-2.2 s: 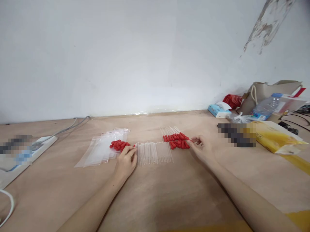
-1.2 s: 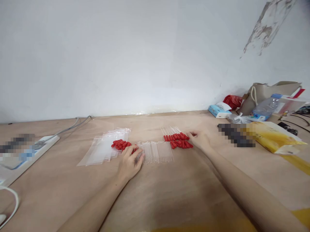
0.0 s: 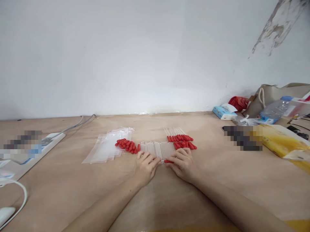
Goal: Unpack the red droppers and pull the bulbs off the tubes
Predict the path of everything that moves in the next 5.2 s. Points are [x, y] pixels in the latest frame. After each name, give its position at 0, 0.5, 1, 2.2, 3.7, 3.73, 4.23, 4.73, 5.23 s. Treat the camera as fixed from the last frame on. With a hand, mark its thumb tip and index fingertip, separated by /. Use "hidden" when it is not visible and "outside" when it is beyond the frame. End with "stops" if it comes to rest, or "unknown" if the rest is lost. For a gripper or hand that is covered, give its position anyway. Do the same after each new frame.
red dropper bulb: [168, 161] [168, 165] [185, 142] [190, 143] hidden hidden hidden hidden hidden
clear dropper tube: [159, 161] [160, 165] [147, 145] hidden hidden hidden hidden hidden hidden
red dropper bulb: hidden hidden hidden hidden [168, 161] [168, 162] [181, 155] [196, 142] [194, 144]
clear dropper tube: hidden hidden hidden hidden [160, 162] [160, 162] [147, 156] [158, 144] [162, 150]
left hand: [158, 162]/[161, 160] [158, 164]/[161, 165] [142, 152]/[148, 145] [155, 156]/[156, 152] [156, 161]/[159, 161] [156, 161]/[158, 162] [145, 159]/[148, 158] [157, 150]/[161, 149] [169, 159]/[167, 154]
right hand: [169, 162]/[166, 159] [169, 165]/[168, 165] [190, 147]/[186, 141] [191, 142]/[193, 142] [169, 162]/[169, 160] [170, 162]/[169, 161] [181, 157]/[179, 157] [198, 142]/[199, 143] [195, 142]/[195, 144]

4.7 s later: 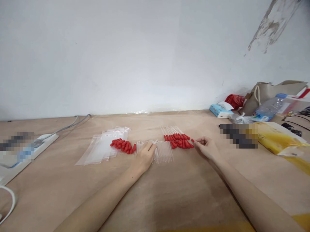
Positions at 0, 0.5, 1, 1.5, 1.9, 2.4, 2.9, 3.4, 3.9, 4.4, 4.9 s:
clear dropper tube: [155, 144] [158, 150] hidden hidden hidden hidden hidden hidden hidden hidden hidden
red dropper bulb: hidden hidden hidden [176, 134] [173, 131] [163, 159] [169, 160] [196, 136] [191, 143] hidden hidden
clear dropper tube: hidden hidden hidden [171, 129] [167, 124] [155, 159] [155, 161] [157, 143] [159, 148] hidden hidden
left hand: [153, 150]/[157, 149] [166, 158]/[163, 154] [149, 158]/[150, 152] [148, 159]/[151, 155] [148, 156]/[149, 145] [152, 161]/[155, 158] [148, 161]/[151, 161] [153, 147]/[157, 148] [167, 157]/[165, 158] [151, 158]/[153, 154] [150, 158]/[152, 154]
right hand: [195, 141]/[196, 142] [192, 141]/[192, 143] [183, 135]/[185, 136] [176, 136]/[178, 137] [175, 134]/[176, 134] [165, 162]/[164, 157] [173, 159]/[171, 160] [196, 137]/[197, 136] [191, 142]/[192, 142] [190, 137]/[190, 139] [190, 129]/[191, 130]

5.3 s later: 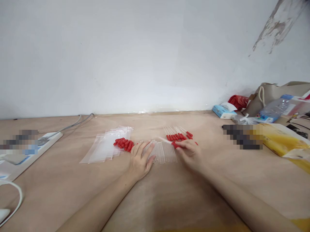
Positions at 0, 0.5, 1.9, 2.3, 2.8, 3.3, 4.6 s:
red dropper bulb: [176, 146] [167, 162] [196, 141] hidden hidden hidden hidden
clear dropper tube: [165, 141] [160, 162] [165, 150] hidden hidden hidden hidden
red dropper bulb: [189, 134] [189, 134] [189, 134] [194, 130] [193, 125] [172, 160] [194, 135]
clear dropper tube: hidden [185, 127] [185, 127] [186, 127] [184, 118] [164, 158] [165, 144]
left hand: [153, 155]/[155, 145] [157, 161]/[159, 160] [172, 159]/[170, 157] [159, 163]/[162, 157] [157, 161]/[160, 153] [160, 160]/[163, 156] [162, 152]/[167, 150]
right hand: [180, 148]/[176, 143] [168, 163]/[168, 161] [195, 140]/[195, 141] [197, 132]/[197, 133] [193, 128]/[192, 127] [176, 159]/[172, 157] [196, 136]/[197, 133]

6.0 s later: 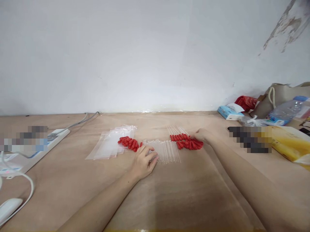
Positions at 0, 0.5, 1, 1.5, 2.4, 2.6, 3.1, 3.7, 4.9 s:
red dropper bulb: hidden [187, 129] [170, 159] [198, 136] [195, 141] [195, 143] hidden hidden hidden
clear dropper tube: hidden [177, 126] [164, 159] [153, 144] [170, 145] [171, 147] hidden hidden hidden
red dropper bulb: hidden hidden hidden hidden hidden hidden [188, 135] [185, 128] [166, 163]
clear dropper tube: hidden hidden hidden hidden hidden hidden [182, 130] [179, 123] [160, 162]
left hand: [156, 157]/[158, 155] [155, 156]/[158, 147] [161, 160]/[162, 159] [147, 151]/[152, 146] [177, 155]/[174, 151] [179, 155]/[174, 149] [153, 158]/[156, 156] [153, 156]/[156, 150] [157, 161]/[160, 160]

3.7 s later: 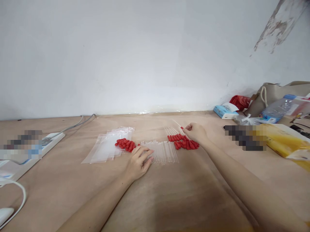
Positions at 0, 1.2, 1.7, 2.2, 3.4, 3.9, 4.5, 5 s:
red dropper bulb: [183, 128] [164, 164] [185, 139] [196, 135] hidden hidden hidden hidden
clear dropper tube: [176, 123] [158, 164] [148, 145] [163, 143] hidden hidden hidden hidden
red dropper bulb: hidden hidden hidden hidden [183, 135] [174, 148] [168, 162] [186, 134]
clear dropper tube: hidden hidden hidden hidden [178, 130] [162, 146] [161, 162] [141, 145]
left hand: [151, 157]/[154, 151] [155, 163]/[158, 162] [141, 153]/[147, 146] [163, 150]/[166, 151] [151, 157]/[154, 155] [152, 156]/[155, 146] [154, 162]/[157, 162] [138, 152]/[143, 143]
right hand: [184, 131]/[185, 133] [170, 163]/[166, 164] [189, 144]/[185, 139] [199, 136]/[201, 136] [180, 136]/[184, 136] [174, 148]/[172, 145] [172, 162]/[169, 163] [189, 136]/[186, 132]

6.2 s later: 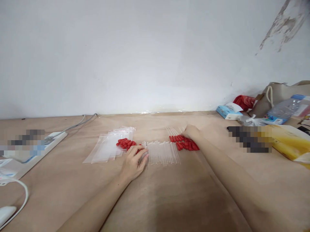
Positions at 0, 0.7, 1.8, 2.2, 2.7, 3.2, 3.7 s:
red dropper bulb: [183, 135] [167, 160] [196, 131] [197, 136] hidden hidden hidden
clear dropper tube: [178, 130] [158, 159] [145, 144] [149, 152] hidden hidden hidden
left hand: [146, 155]/[149, 151] [152, 161]/[154, 153] [141, 151]/[147, 142] [152, 159]/[153, 150] [148, 164]/[153, 150] [148, 160]/[151, 148] [147, 159]/[150, 149]
right hand: [183, 136]/[184, 135] [167, 161]/[166, 161] [198, 134]/[195, 130] [195, 136]/[196, 137] [194, 132]/[195, 134] [185, 130]/[189, 133] [184, 135]/[186, 137]

